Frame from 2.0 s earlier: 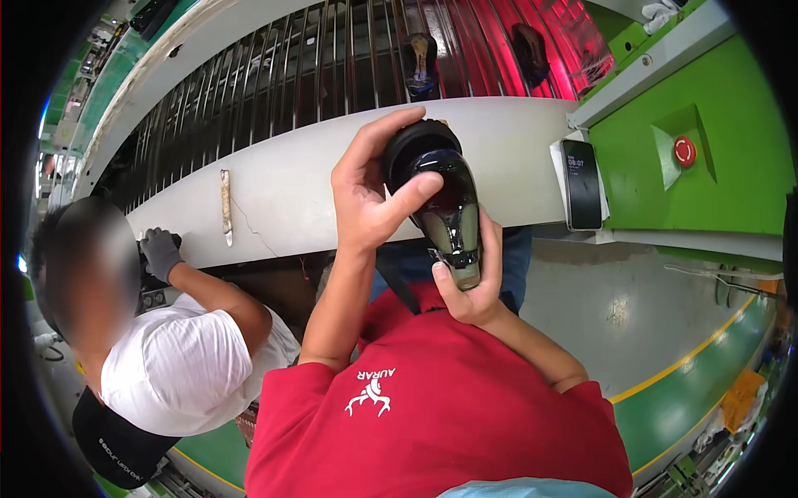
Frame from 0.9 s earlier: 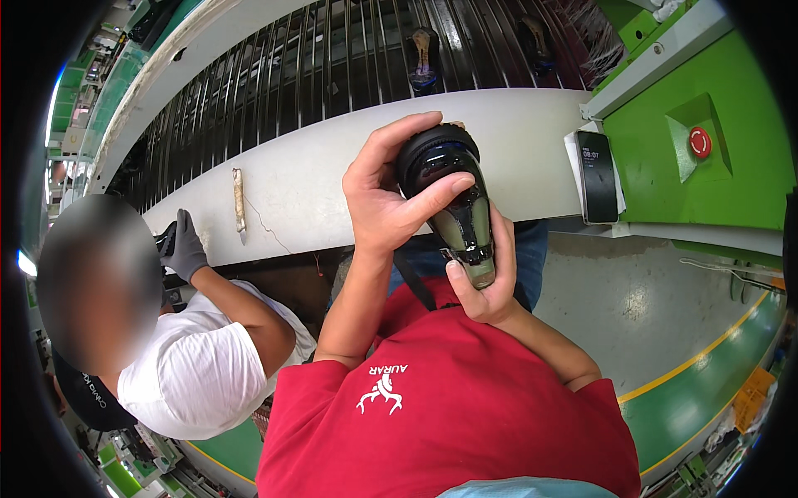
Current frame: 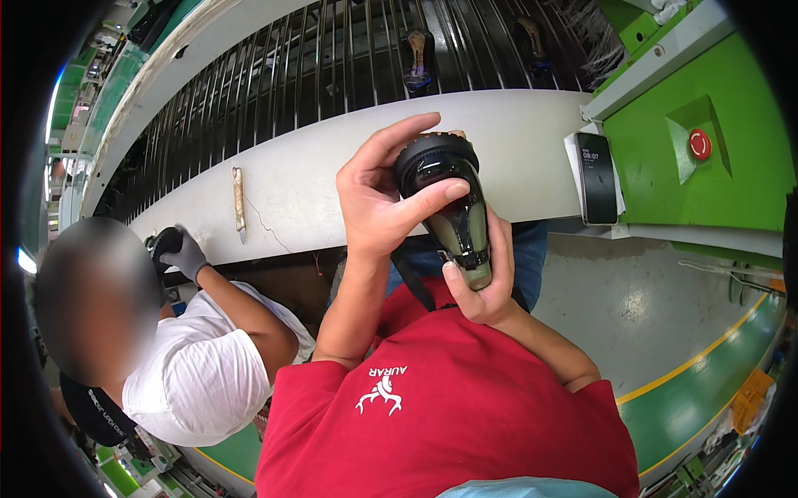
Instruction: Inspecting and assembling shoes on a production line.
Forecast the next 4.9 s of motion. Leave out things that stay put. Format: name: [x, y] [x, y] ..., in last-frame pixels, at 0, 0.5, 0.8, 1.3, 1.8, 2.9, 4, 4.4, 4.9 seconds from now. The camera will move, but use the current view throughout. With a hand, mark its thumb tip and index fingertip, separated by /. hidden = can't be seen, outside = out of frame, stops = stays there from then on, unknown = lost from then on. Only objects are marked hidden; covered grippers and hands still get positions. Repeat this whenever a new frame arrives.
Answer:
black patent buckle shoe on green last: [449, 205] [456, 215] [460, 208] [463, 176] [500, 135] [404, 236] [401, 214] [426, 193] [438, 194]
left hand: [463, 187]/[431, 121] [476, 198]/[448, 141] [477, 186]/[451, 134] [480, 134]/[456, 81] [460, 151]/[440, 107] [365, 191]/[377, 173] [349, 158]/[372, 155] [405, 127]/[383, 88] [475, 216]/[432, 108]
right hand: [449, 266]/[484, 202] [451, 271]/[492, 206] [454, 266]/[498, 199] [463, 237]/[506, 168] [542, 173]/[512, 138] [454, 260]/[465, 215] [429, 313]/[443, 220] [449, 263]/[484, 198] [446, 205]/[437, 162]

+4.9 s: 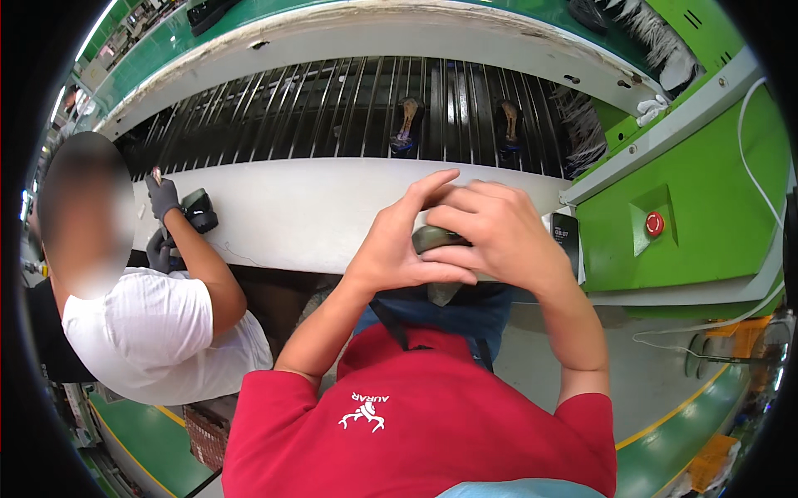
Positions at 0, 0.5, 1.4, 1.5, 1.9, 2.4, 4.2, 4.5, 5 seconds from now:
black patent buckle shoe on green last: [439, 239] [453, 236] [453, 245] [456, 248] [464, 269] [426, 249] [447, 242] [431, 228] [424, 217]
left hand: [464, 263]/[451, 170] [456, 271]/[438, 209] [456, 280]/[439, 217] [458, 282]/[442, 218] [464, 293]/[448, 228] [386, 272]/[414, 238] [422, 268]/[427, 212] [448, 257]/[414, 185] [411, 236]/[389, 184]
right hand: [443, 250]/[444, 214] [530, 186]/[451, 162] [485, 203]/[437, 188] [484, 206]/[439, 194] [486, 238]/[472, 230] [433, 288]/[440, 214] [448, 266]/[452, 210] [417, 277]/[425, 168] [452, 244]/[455, 183]

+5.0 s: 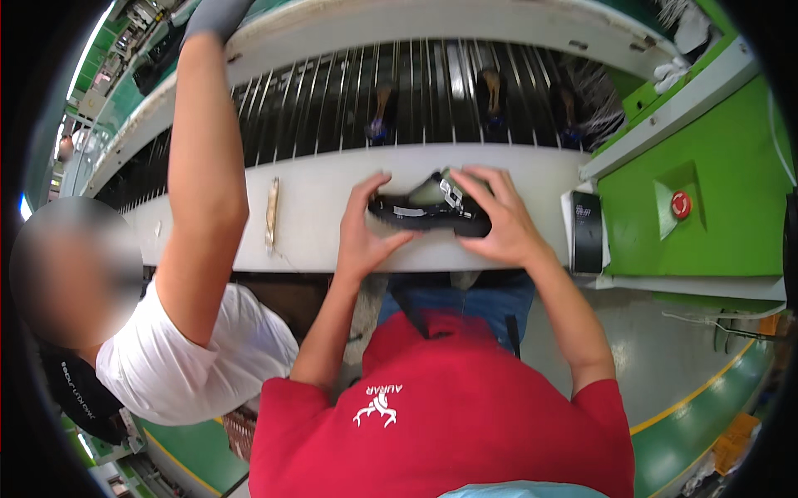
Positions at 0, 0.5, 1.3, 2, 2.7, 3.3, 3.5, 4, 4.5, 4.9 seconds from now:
black patent buckle shoe on green last: [430, 208] [433, 204] [434, 202] hidden outside outside outside outside hidden hidden
black rubber sole: hidden outside outside hidden hidden outside [448, 94] [448, 204] [445, 205] [417, 199]
black patent shoe upper on green last: [491, 98] [491, 98] [491, 98] [491, 98] [491, 98] [491, 98] [491, 98] [491, 98] [491, 98] [456, 96]
left hand: [419, 229]/[388, 178] [423, 236]/[400, 192] [417, 211]/[396, 197] [453, 245]/[444, 223] [450, 236]/[445, 223] [435, 219]/[433, 210] [363, 168]/[370, 149] [443, 228]/[438, 211] [427, 131]/[438, 124] [388, 139]/[395, 142]
right hand: [463, 233]/[457, 170] [445, 239]/[451, 136] [449, 189]/[445, 105] unknown

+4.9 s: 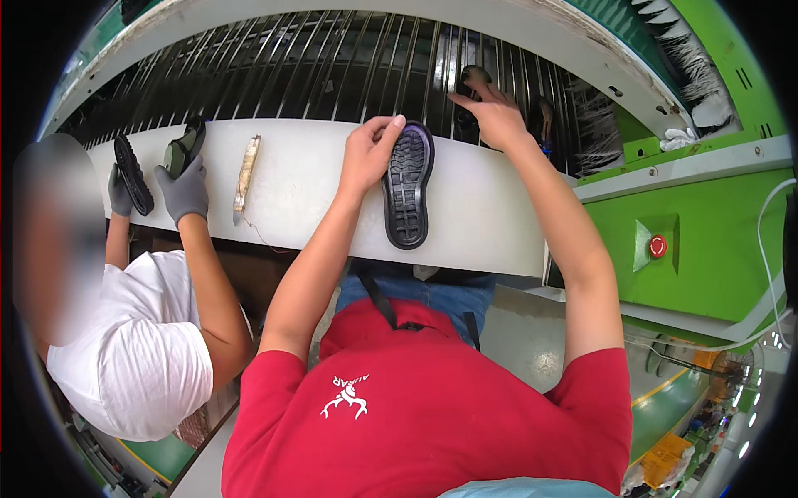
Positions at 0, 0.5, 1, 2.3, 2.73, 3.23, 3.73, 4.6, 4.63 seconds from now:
black rubber sole: [408, 186] [410, 185] [428, 183] [449, 169] [449, 169] [447, 169] [446, 171] [459, 173] [465, 176]
black patent shoe upper on green last: [471, 95] [495, 101] [482, 183] [459, 242] [459, 242] [457, 242] [456, 242] [489, 217] [496, 217]
left hand: [400, 118]/[402, 123] [399, 113]/[406, 122] [426, 131]/[421, 118] [484, 221]/[476, 152] [483, 215]/[473, 154] [481, 215]/[471, 154] [478, 217]/[475, 159] [485, 209]/[468, 141] [482, 212]/[469, 152]
right hand: [485, 119]/[452, 95] [501, 113]/[519, 92] [475, 204]/[505, 172] [435, 285]/[485, 235] [434, 284]/[482, 235] [433, 285]/[481, 235] [433, 285]/[481, 233] [474, 265]/[510, 210] [484, 262]/[513, 211]

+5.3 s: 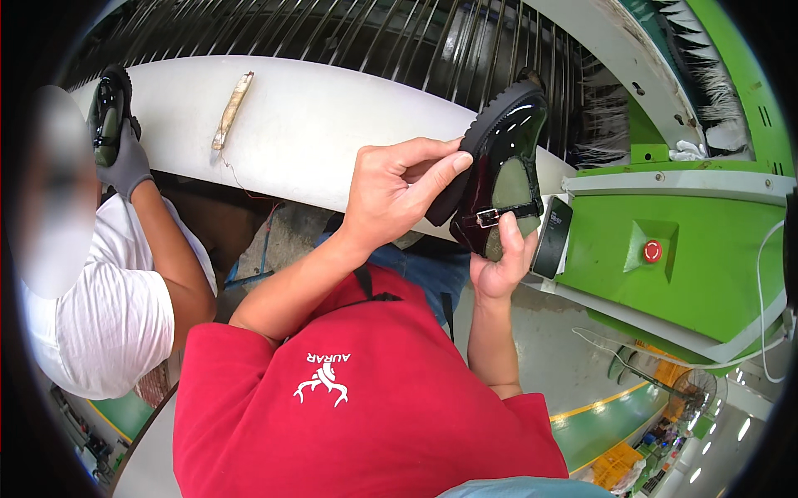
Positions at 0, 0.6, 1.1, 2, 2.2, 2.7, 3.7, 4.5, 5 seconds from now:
black rubber sole: [473, 143] [397, 151] [392, 166] [436, 193] [454, 198] [448, 172] [429, 176] [479, 165] [489, 170]
black patent shoe upper on green last: [505, 177] [379, 218] [372, 243] [407, 246] [421, 253] [407, 235] [486, 188] [440, 163] [450, 170]
left hand: [459, 165]/[462, 146] [347, 159]/[356, 129] [322, 163]/[365, 157] [413, 192]/[397, 144] [443, 210]/[419, 149] [396, 141]/[404, 120] [458, 199]/[456, 118] [446, 203]/[423, 135] [451, 212]/[434, 142]
right hand: [509, 218]/[511, 179] [410, 248]/[435, 197] [401, 206]/[411, 179] [438, 172]/[441, 177] [448, 165]/[451, 184] [430, 259]/[457, 186] [486, 206]/[506, 169] [519, 126]/[449, 92] [511, 141]/[455, 108]

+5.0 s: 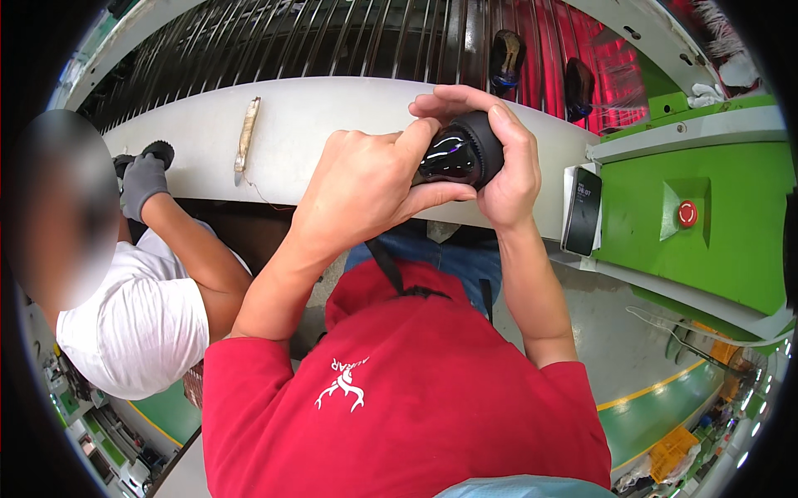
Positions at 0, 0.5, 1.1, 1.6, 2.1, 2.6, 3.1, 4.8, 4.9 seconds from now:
black rubber sole: [486, 147] [468, 173] [427, 202] [428, 195] [465, 201] [464, 196] [417, 156] outside outside
black patent shoe upper on green last: [446, 154] [431, 183] [418, 171] [420, 167] [445, 183] [450, 176] [433, 129] hidden hidden
left hand: [457, 196]/[427, 129] [446, 221]/[429, 150] [371, 202]/[404, 162] [411, 211]/[405, 146] [437, 202]/[453, 153] [434, 203]/[453, 155] [401, 170]/[383, 101] [327, 285]/[327, 274] [324, 295]/[326, 285]
right hand: [500, 113]/[440, 93] [480, 152]/[433, 123] [449, 195]/[457, 154] [437, 195]/[465, 153] [445, 212]/[469, 160] [442, 215]/[483, 144] [437, 183]/[493, 92] unknown

